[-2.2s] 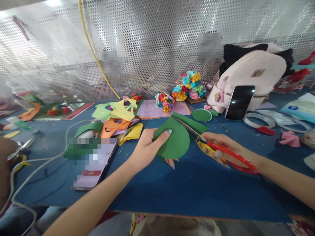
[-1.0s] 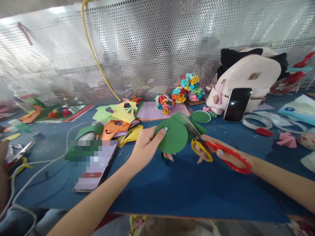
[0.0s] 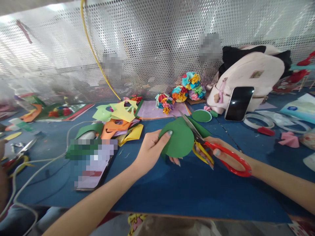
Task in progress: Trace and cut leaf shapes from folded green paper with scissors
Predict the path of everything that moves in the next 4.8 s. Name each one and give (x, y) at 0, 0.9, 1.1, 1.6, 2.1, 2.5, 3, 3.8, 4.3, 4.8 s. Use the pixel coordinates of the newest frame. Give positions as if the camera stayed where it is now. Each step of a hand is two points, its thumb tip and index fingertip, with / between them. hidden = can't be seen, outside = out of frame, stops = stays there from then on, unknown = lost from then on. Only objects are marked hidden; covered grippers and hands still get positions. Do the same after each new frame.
green paper circle: (177, 138) (174, 139) (172, 139) (172, 139) (170, 138) (169, 138) (169, 138) (167, 138) (171, 142) (171, 143)
green paper offcut: (198, 128) (195, 127) (194, 127) (193, 127) (191, 127) (189, 126) (188, 126) (165, 159) (170, 169) (171, 170)
left hand: (176, 130)/(176, 147) (175, 131)/(172, 149) (173, 129)/(171, 149) (174, 130)/(170, 147) (172, 129)/(171, 143) (170, 128)/(172, 139) (170, 128)/(172, 140) (169, 126)/(164, 141) (170, 133)/(161, 148) (171, 133)/(162, 148)
right hand: (214, 153)/(204, 154) (213, 152)/(200, 151) (212, 153)/(204, 152) (211, 151)/(205, 151) (209, 151)/(206, 152) (207, 151)/(204, 151) (207, 152)/(205, 151) (216, 158)/(202, 154) (209, 161)/(200, 153) (211, 159)/(200, 154)

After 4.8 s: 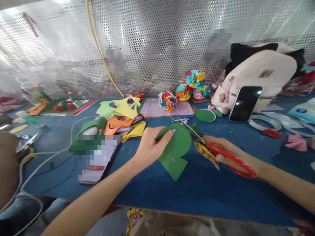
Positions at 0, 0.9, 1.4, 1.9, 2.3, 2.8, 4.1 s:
scissors with red and yellow handles: (205, 144) (204, 144) (205, 144) (206, 144) (206, 144) (210, 131) (218, 122)
green paper circle: (175, 140) (177, 142) (176, 142) (175, 141) (175, 141) (179, 145) (189, 139)
green paper offcut: (175, 168) (175, 171) (175, 170) (176, 170) (176, 171) (183, 164) (145, 105)
left hand: (175, 130)/(166, 146) (178, 132)/(171, 147) (178, 131)/(170, 146) (175, 130)/(168, 145) (176, 130)/(169, 144) (179, 134)/(176, 147) (142, 90)/(144, 90)
right hand: (216, 159)/(204, 153) (216, 155)/(204, 154) (214, 157)/(205, 154) (212, 156)/(207, 154) (210, 154)/(207, 153) (209, 147)/(208, 145) (207, 135)/(210, 135)

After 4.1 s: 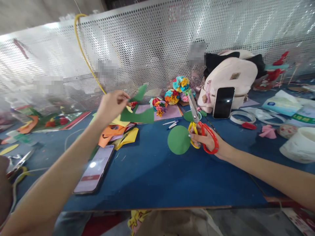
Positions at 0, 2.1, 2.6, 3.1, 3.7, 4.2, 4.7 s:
scissors with red and yellow handles: (198, 122) (197, 131) (186, 143) stops
green paper circle: (179, 140) (188, 116) stops
green paper offcut: (136, 113) (106, 113) stops
stack of colored paper sheets: (154, 115) (154, 115) (154, 115) (148, 111) (153, 112) stops
left hand: (129, 101)/(132, 101) (165, 92)/(163, 92) unknown
right hand: (188, 134)/(192, 135) (188, 133)/(189, 129) (188, 145)/(181, 139) (149, 115)/(148, 113) (149, 108)/(151, 109) (146, 106)/(147, 105) (145, 106)/(147, 105)

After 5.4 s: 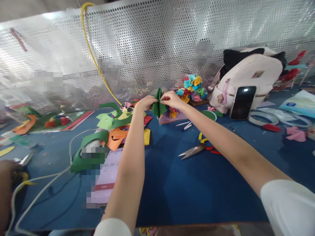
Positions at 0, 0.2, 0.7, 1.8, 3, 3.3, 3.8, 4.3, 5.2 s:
left hand: (162, 99)/(161, 100) (162, 98)/(161, 100) (162, 97)/(162, 99) (162, 101)/(161, 102) (162, 101)/(161, 97) (163, 102)/(162, 102) (163, 103)/(161, 104) (158, 99)/(154, 98) (160, 99)/(157, 99)
right hand: (159, 101)/(160, 101) (158, 101)/(159, 99) (158, 105)/(158, 101) (161, 108)/(163, 106) (161, 110)/(163, 109) (161, 110)/(163, 108) (160, 108)/(162, 107) (160, 109)/(163, 107) (157, 108)/(159, 107)

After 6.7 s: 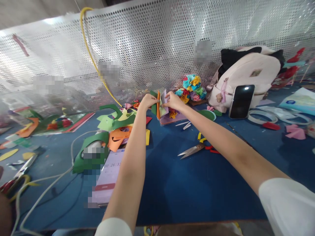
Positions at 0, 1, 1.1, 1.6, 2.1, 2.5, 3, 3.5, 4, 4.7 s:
right hand: (162, 101)/(164, 98) (160, 105)/(161, 104) stops

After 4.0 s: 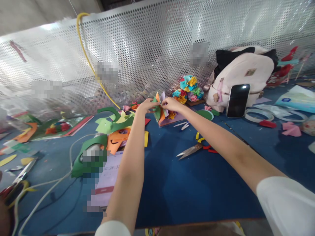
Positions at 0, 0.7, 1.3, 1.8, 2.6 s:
right hand: (159, 108)/(160, 106) (160, 108)/(161, 106) (159, 108)/(161, 106) (159, 108)/(160, 106) (153, 109)/(154, 107)

